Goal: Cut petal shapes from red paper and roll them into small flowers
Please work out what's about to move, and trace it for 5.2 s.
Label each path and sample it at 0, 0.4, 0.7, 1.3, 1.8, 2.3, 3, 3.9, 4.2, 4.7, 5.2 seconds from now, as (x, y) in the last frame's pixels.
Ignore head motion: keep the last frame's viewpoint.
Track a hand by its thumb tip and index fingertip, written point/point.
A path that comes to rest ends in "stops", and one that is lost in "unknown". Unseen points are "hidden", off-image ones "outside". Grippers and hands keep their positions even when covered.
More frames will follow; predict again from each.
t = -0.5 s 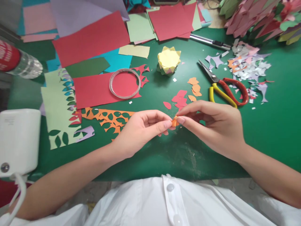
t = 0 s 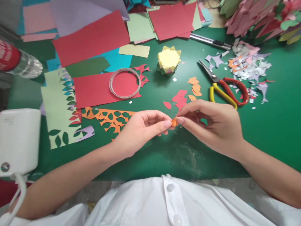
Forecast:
right hand: (178, 118)/(180, 122) (177, 119)/(179, 123) (176, 121)/(177, 124) (176, 121)/(177, 123) (177, 120)/(175, 124) (177, 121)/(175, 125) (179, 118)/(176, 130) (178, 125)/(184, 131) (176, 128)/(183, 133) (175, 128)/(179, 128) (174, 121)/(174, 123)

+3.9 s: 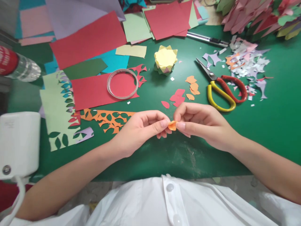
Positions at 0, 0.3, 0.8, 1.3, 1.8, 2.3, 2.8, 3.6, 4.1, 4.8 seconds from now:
small orange paper flower bud: (172, 126) (172, 127) (171, 123) (170, 121) (171, 121) (170, 120) (170, 119) (170, 120) (170, 119) (169, 116)
left hand: (174, 122)/(171, 131) (174, 122)/(171, 131) (172, 118)/(170, 127) (171, 118)/(168, 125) (170, 118)/(169, 125) (170, 118)/(168, 126) (169, 117)/(168, 124) (171, 118)/(169, 125) (170, 118)/(168, 123) (169, 115)/(169, 121)
right hand: (175, 124)/(181, 130) (173, 127)/(180, 132) (172, 127)/(177, 127) (172, 120)/(171, 122) (172, 120)/(172, 122) (173, 119)/(172, 122) (172, 120)/(173, 116) (171, 121)/(173, 121) (169, 119)/(172, 119) (174, 116)/(170, 117)

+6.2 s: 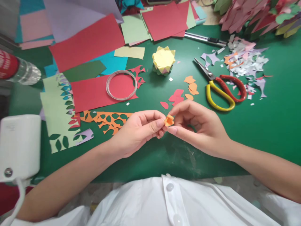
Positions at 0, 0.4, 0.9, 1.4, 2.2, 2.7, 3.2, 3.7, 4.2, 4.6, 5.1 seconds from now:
small orange paper flower bud: (169, 121) (171, 125) (175, 119) (185, 108) (174, 115) (164, 121) (163, 121) stops
thin roll of double-sided tape: (121, 85) (121, 85) (121, 85) (121, 85) (121, 85) (121, 85) (121, 85) (121, 85) (120, 82) (110, 69) (118, 60)
scissors with red and yellow handles: (218, 84) (218, 84) (218, 84) (218, 84) (218, 84) (218, 84) (218, 84) (218, 84) (216, 82) (218, 86) (233, 65)
left hand: (172, 122)/(170, 129) (170, 121)/(170, 130) (172, 125)/(176, 124) (175, 145)/(188, 107) (166, 121)/(170, 110) (161, 117)/(164, 111) (157, 120)/(159, 123) (158, 119)/(160, 122) (128, 98)/(128, 93) (120, 89)/(122, 91) (139, 97)/(124, 71)
right hand: (168, 129)/(171, 120) (170, 128)/(170, 123) (173, 122)/(176, 122) (184, 109)/(187, 113) (173, 119)/(174, 118) (169, 120)/(164, 120) (171, 120)/(163, 121) (171, 121)/(161, 116) (205, 91)/(212, 81) (218, 96)/(222, 85) (219, 83)/(239, 67)

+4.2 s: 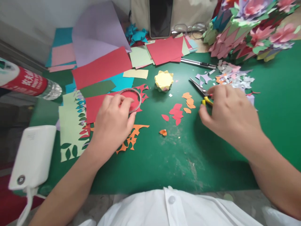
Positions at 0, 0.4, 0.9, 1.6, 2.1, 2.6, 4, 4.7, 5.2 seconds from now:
thin roll of double-sided tape: (129, 100) (124, 92) (137, 95) (152, 111) (155, 114) (153, 113) (124, 104) stops
scissors with red and yellow handles: (208, 99) (212, 102) (218, 88) (186, 124) (185, 123) (185, 123) (211, 94) (217, 97) (217, 97)
orange paper petal: hidden hidden hidden hidden hidden hidden hidden (188, 104) (184, 113)
left hand: (134, 111)/(134, 107) (128, 104)/(129, 106) (144, 112)/(134, 94) (154, 129)/(159, 119) (155, 130)/(161, 122) (155, 129)/(159, 125) (145, 118)/(150, 118) (157, 128)/(162, 131) (164, 134)/(171, 123)
right hand: (201, 106)/(206, 97) (214, 109)/(216, 100) (211, 100)/(226, 88) (185, 126)/(192, 118) (186, 122)/(191, 119) (186, 125)/(192, 123) (202, 101)/(203, 98) (190, 103)/(192, 104) (184, 118)/(186, 120)

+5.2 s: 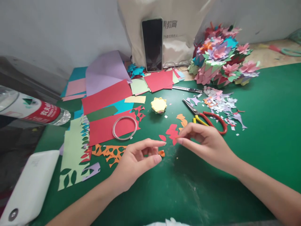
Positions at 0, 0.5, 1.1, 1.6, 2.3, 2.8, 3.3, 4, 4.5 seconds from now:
orange paper petal: (179, 134) (171, 149) (170, 148) (172, 150) (165, 153) (165, 153) hidden hidden hidden
left hand: (161, 156)/(166, 146) (168, 163)/(170, 148) (168, 160)/(169, 144) (168, 161)/(170, 145) (161, 156)/(166, 159) (159, 157)/(163, 157) (161, 159)/(164, 159) (161, 158)/(164, 158) (160, 159)/(165, 157)
right hand: (178, 140)/(180, 141) (169, 150)/(172, 148) (169, 151)/(170, 149) (169, 151)/(172, 150) (166, 155)/(168, 159) (169, 155)/(166, 157) stops

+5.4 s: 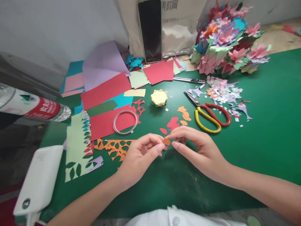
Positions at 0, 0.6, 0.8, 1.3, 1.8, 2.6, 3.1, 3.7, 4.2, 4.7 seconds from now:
left hand: (161, 145)/(162, 153) (164, 148)/(165, 154) (165, 149)/(169, 155) (167, 150)/(170, 154) (166, 152)/(173, 152) (161, 147)/(164, 148) (160, 144)/(156, 146) (162, 144)/(157, 146) (165, 146)/(158, 146) (168, 149)/(162, 146)
right hand: (174, 143)/(166, 142) (175, 144)/(174, 147) (173, 148)/(174, 148) (173, 152)/(171, 155) (174, 151)/(176, 161) (223, 94)/(229, 94) (224, 91)/(228, 93) (170, 149)/(167, 154) (171, 149)/(174, 158) (171, 148)/(171, 153)

